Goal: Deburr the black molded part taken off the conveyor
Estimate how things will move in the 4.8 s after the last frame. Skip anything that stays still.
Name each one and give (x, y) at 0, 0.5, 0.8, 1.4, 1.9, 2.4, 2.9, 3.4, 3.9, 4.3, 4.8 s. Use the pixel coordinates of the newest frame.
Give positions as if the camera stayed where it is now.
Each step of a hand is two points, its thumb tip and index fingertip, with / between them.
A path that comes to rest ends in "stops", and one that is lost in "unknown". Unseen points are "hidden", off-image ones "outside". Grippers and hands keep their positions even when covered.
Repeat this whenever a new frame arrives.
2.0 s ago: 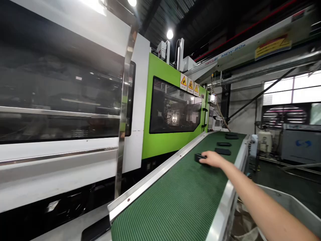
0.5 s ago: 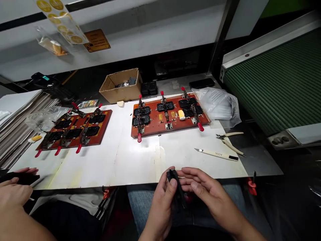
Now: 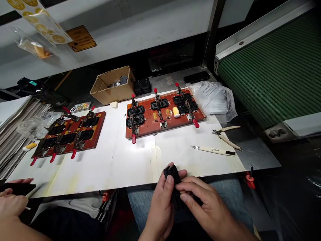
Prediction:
black molded plastic shell: (176, 184) (183, 196) (190, 204) (191, 209) (185, 206) (185, 203) (199, 210) (193, 203) (194, 203) (193, 211) (188, 203)
black molded plastic shell: (170, 181) (177, 202) (188, 212) (190, 217) (184, 212) (183, 209) (198, 217) (195, 212) (195, 211) (194, 219) (190, 213)
left hand: (169, 174)/(173, 166) (191, 219)/(171, 175) (179, 218)/(173, 192) (185, 219)/(181, 203) (181, 215)/(177, 198) (183, 209)/(180, 191) (191, 222)/(196, 202) (187, 222)/(183, 202) (187, 221)/(185, 205) (200, 235)/(191, 213) (199, 235)/(192, 201)
right hand: (184, 194)/(176, 191) (187, 215)/(180, 192) (196, 219)/(188, 200) (192, 218)/(187, 200) (191, 219)/(187, 199) (196, 218)/(188, 203) (198, 221)/(194, 205) (213, 216)/(208, 201) (210, 215)/(204, 193) (203, 220)/(197, 203) (198, 221)/(192, 207)

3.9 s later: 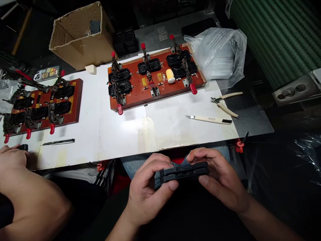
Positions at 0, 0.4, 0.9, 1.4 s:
black molded plastic shell: (185, 168) (183, 175) (178, 168) (185, 174)
black molded plastic shell: (186, 175) (183, 182) (180, 176) (186, 181)
left hand: (176, 184)/(174, 171) (189, 195)/(181, 177) (188, 195)/(183, 167) (186, 189)/(191, 174)
right hand: (200, 177)/(196, 159) (193, 181)/(187, 168) (187, 182)/(182, 171) (185, 182)/(182, 161)

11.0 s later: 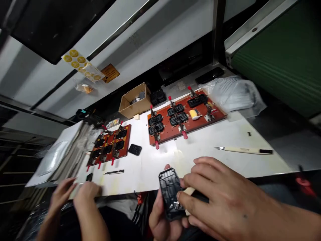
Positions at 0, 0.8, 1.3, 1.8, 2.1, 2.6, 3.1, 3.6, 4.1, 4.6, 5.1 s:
black molded plastic shell: (172, 193) (172, 182) (181, 182) (190, 183) (200, 197) (204, 197) (206, 197) (210, 205) (212, 196) (207, 200) (213, 209)
cream-handled flush cutters: (186, 199) (246, 131) stops
cream-handled craft knife: (244, 150) (232, 157) (228, 171) (223, 192) (218, 212) (222, 211) (223, 208) (233, 183) (236, 200) (227, 213) (228, 181)
left hand: (136, 180)/(146, 170) (176, 186)/(159, 161) (72, 77)/(59, 83) (201, 194)/(188, 170) (208, 211)/(197, 181) (213, 211)/(203, 181) (217, 214)/(205, 181) (226, 225)/(210, 185) (217, 210)/(206, 179) (208, 216)/(206, 181) (217, 224)/(215, 189)
right hand: (190, 203)/(186, 200) (239, 156)/(225, 153) unknown

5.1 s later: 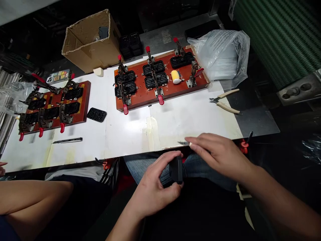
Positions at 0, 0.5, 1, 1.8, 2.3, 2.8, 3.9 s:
black molded plastic shell: (177, 170) (159, 142) (164, 130) stops
cream-handled craft knife: (197, 145) (206, 112) (199, 117) stops
small yellow and white tool: (176, 76) (176, 76) (170, 84) (171, 121) (172, 122) (173, 127) (175, 130)
left hand: (177, 181)/(182, 153) (166, 143)/(156, 132) (167, 143)/(157, 121) (172, 143)/(159, 119) stops
right hand: (194, 147)/(184, 141) (195, 112)/(193, 105) (166, 88)/(164, 77) (167, 125)/(165, 122) (166, 124)/(167, 121) (168, 127)/(166, 125) (176, 130)/(169, 131)

